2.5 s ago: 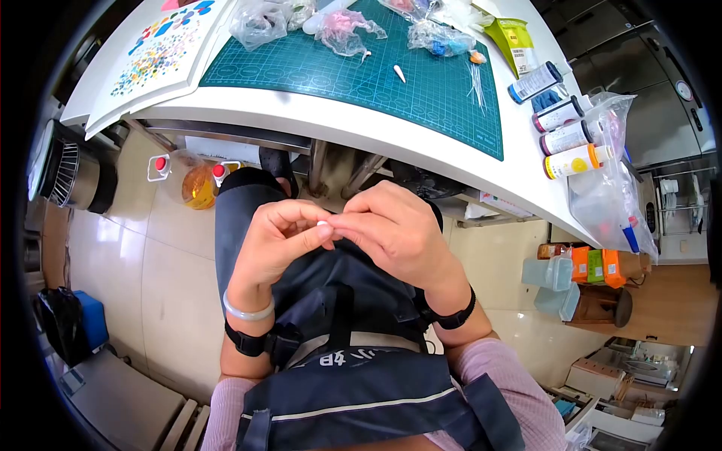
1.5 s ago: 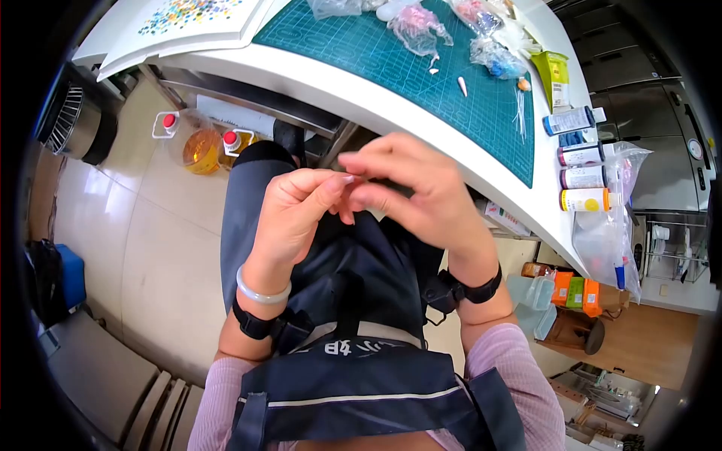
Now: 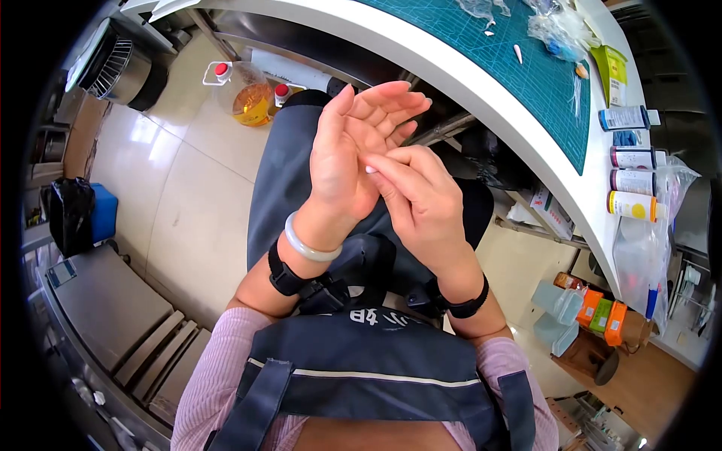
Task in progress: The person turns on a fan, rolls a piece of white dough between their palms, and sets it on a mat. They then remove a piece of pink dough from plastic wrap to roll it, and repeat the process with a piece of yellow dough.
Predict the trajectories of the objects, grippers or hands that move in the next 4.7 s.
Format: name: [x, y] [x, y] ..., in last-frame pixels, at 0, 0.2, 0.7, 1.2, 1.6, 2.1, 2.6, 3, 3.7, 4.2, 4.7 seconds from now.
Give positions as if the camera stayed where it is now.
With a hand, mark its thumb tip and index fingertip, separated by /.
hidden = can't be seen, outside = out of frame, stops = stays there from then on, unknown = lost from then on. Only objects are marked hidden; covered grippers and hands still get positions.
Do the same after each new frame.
small pale pink-white dough piece: [370, 169] [357, 177] [312, 172] [339, 148] [330, 149] [313, 163] [320, 145] [307, 156] [345, 136] [314, 164] [311, 159]
left hand: [340, 84]/[401, 80] [325, 85]/[383, 71] [241, 91]/[301, 38] [271, 91]/[339, 49] [267, 86]/[342, 50] [254, 89]/[321, 41] [269, 86]/[348, 39] [260, 86]/[332, 39] [292, 83]/[378, 45] [274, 88]/[348, 42] [284, 83]/[360, 44]
right hand: [373, 175]/[373, 158] [359, 184]/[358, 160] [307, 258]/[318, 146] [300, 211]/[333, 111] [301, 215]/[332, 113] [299, 239]/[324, 136] [300, 239]/[332, 131] [300, 247]/[320, 146] [321, 206]/[369, 101] [304, 248]/[329, 146] [295, 248]/[317, 145]

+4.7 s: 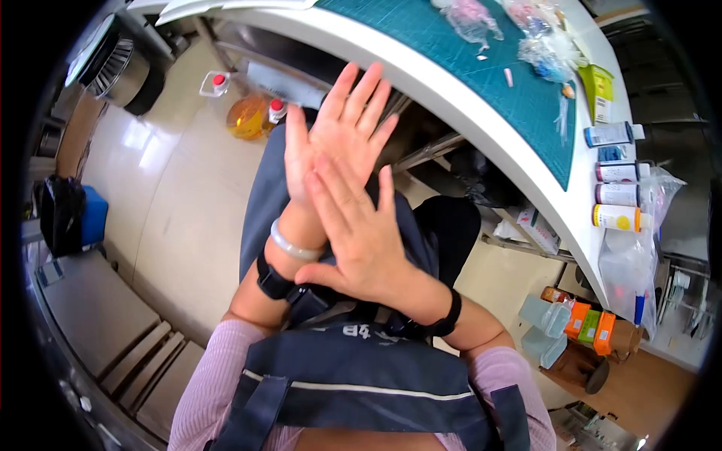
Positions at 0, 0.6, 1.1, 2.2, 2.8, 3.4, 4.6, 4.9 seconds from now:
small pale pink-white dough piece: [313, 174] [310, 169] [332, 156] [500, 84] [542, 100] stops
left hand: [291, 99]/[364, 66] [275, 95]/[347, 56] [292, 100]/[375, 66] [351, 97]/[415, 95] [340, 106]/[373, 105] unknown
right hand: [297, 259]/[321, 160] [300, 255]/[328, 156] [310, 224]/[350, 124] [498, 93]/[507, 83] [540, 75]/[546, 71] [556, 84]/[552, 80] [487, 52]/[492, 51] [486, 13]/[495, 17]

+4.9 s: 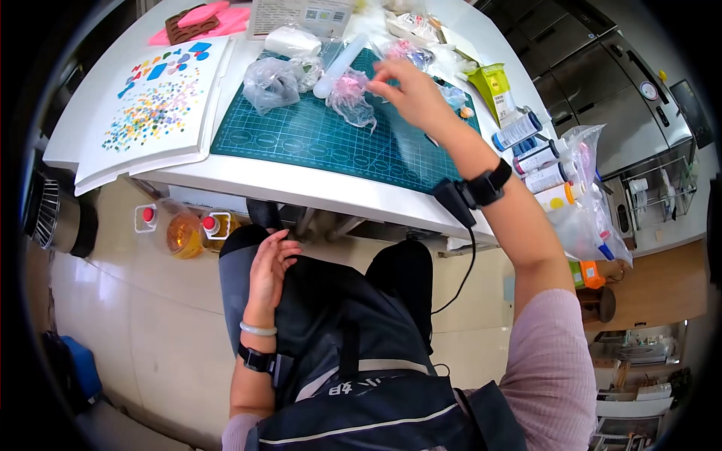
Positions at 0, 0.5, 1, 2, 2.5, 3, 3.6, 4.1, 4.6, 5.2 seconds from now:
pink dough in plastic wrap: [350, 91] [334, 178] [352, 280] [371, 306] [374, 300] [362, 305] [340, 313] [348, 312] [351, 305] [340, 300]
left hand: [271, 238]/[285, 228] [295, 238]/[323, 228] [329, 256]/[363, 244] [355, 278]/[370, 272] [354, 284]/[369, 270] [353, 278]/[378, 275] [335, 281]/[357, 259] [353, 284]/[371, 260] [351, 310]/[362, 282] [325, 272]/[350, 279]
right hand: [368, 89]/[377, 87] [344, 189]/[343, 177] [380, 274]/[384, 268] [403, 277]/[391, 276] [406, 282]/[399, 246] [402, 271]/[387, 253] [366, 308]/[367, 293] [374, 304]/[376, 299] [386, 287]/[384, 279] [389, 273]/[382, 264]

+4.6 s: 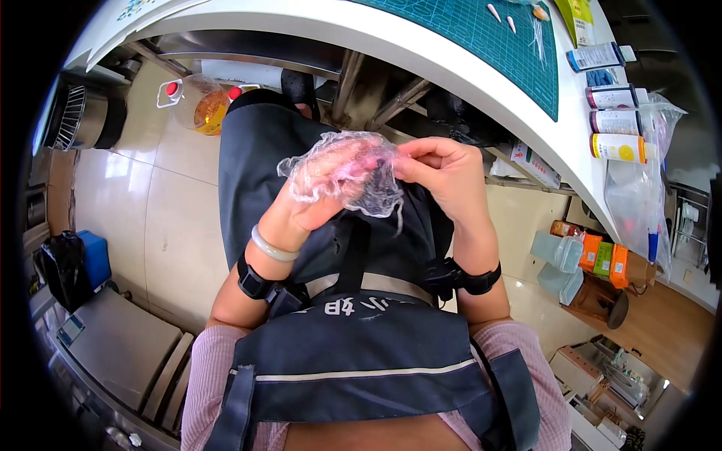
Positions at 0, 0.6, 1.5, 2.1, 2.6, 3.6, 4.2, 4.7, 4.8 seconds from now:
pink dough in plastic wrap: [350, 170] [341, 167] [347, 160] [353, 154] [375, 144] [453, 95] outside stops
left hand: [341, 168]/[370, 141] [329, 126]/[357, 138] [333, 142]/[366, 129] [344, 153]/[360, 133] [346, 135]/[379, 136] [303, 119]/[329, 116] [272, 95]/[290, 87] [276, 91]/[296, 83] [277, 92]/[297, 85]
right hand: [401, 157]/[400, 147] [411, 145]/[405, 134] [459, 132]/[461, 122] [405, 166]/[398, 137] [367, 144]/[355, 127] [459, 11]/[456, 83] outside outside outside

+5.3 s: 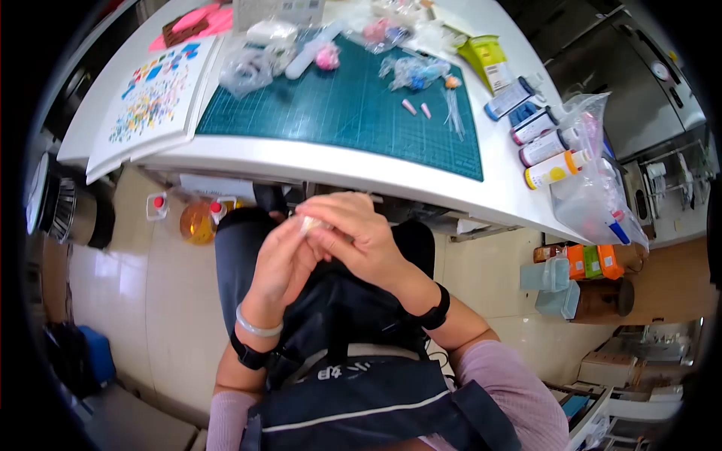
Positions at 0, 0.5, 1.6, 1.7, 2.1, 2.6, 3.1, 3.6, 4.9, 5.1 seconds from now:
yellow dough in plastic wrap: [310, 224] [321, 241] [327, 256] [330, 257] [324, 260] [329, 261] [335, 264] [325, 261] [320, 257] [317, 261]
left hand: [300, 218]/[324, 212] [316, 243]/[312, 225] [314, 249]/[326, 239] [308, 248]/[326, 238] [315, 248]/[334, 237] [306, 245]/[328, 247] [321, 255]/[332, 245] [329, 265]/[335, 250] [307, 256]/[299, 236] [307, 259]/[302, 228]
right hand: [317, 228]/[308, 209] [335, 241]/[332, 228] [355, 246]/[347, 229] [357, 244]/[352, 224] [338, 255]/[337, 248] [335, 258]/[333, 250] [337, 268]/[330, 249] [340, 252]/[338, 240] [336, 253]/[339, 230] [334, 260]/[333, 246]

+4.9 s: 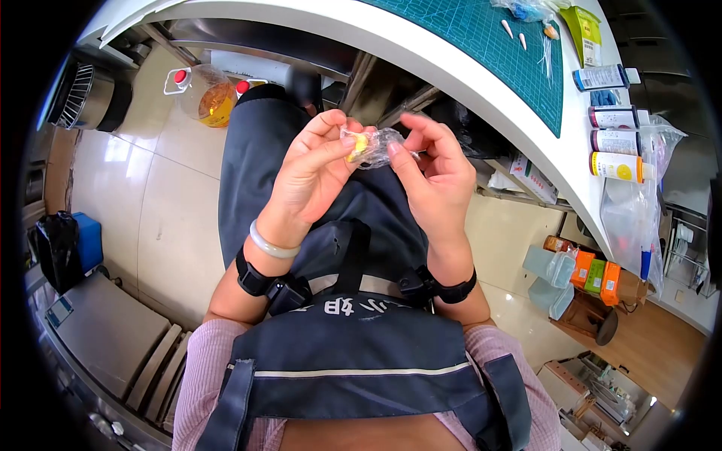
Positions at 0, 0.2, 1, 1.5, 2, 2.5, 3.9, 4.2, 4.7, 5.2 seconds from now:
yellow dough in plastic wrap: [363, 145] [358, 149] [371, 147] [385, 153] [387, 156] [378, 161] [378, 158] [370, 138] [425, 27] outside
left hand: [348, 139]/[344, 112] [346, 143]/[351, 105] [364, 143]/[380, 123] [364, 145]/[383, 137] [375, 156]/[390, 138] [369, 150]/[393, 134] [375, 171]/[372, 133] [362, 145]/[367, 118] [428, 25]/[431, 30] outside
right hand: [386, 146]/[400, 119] [380, 154]/[384, 136] [392, 151]/[397, 131] [433, 123]/[416, 124] [443, 115]/[446, 108] [389, 169]/[389, 147] [387, 157]/[391, 141] [391, 153]/[384, 119] [445, 32]/[449, 13] outside

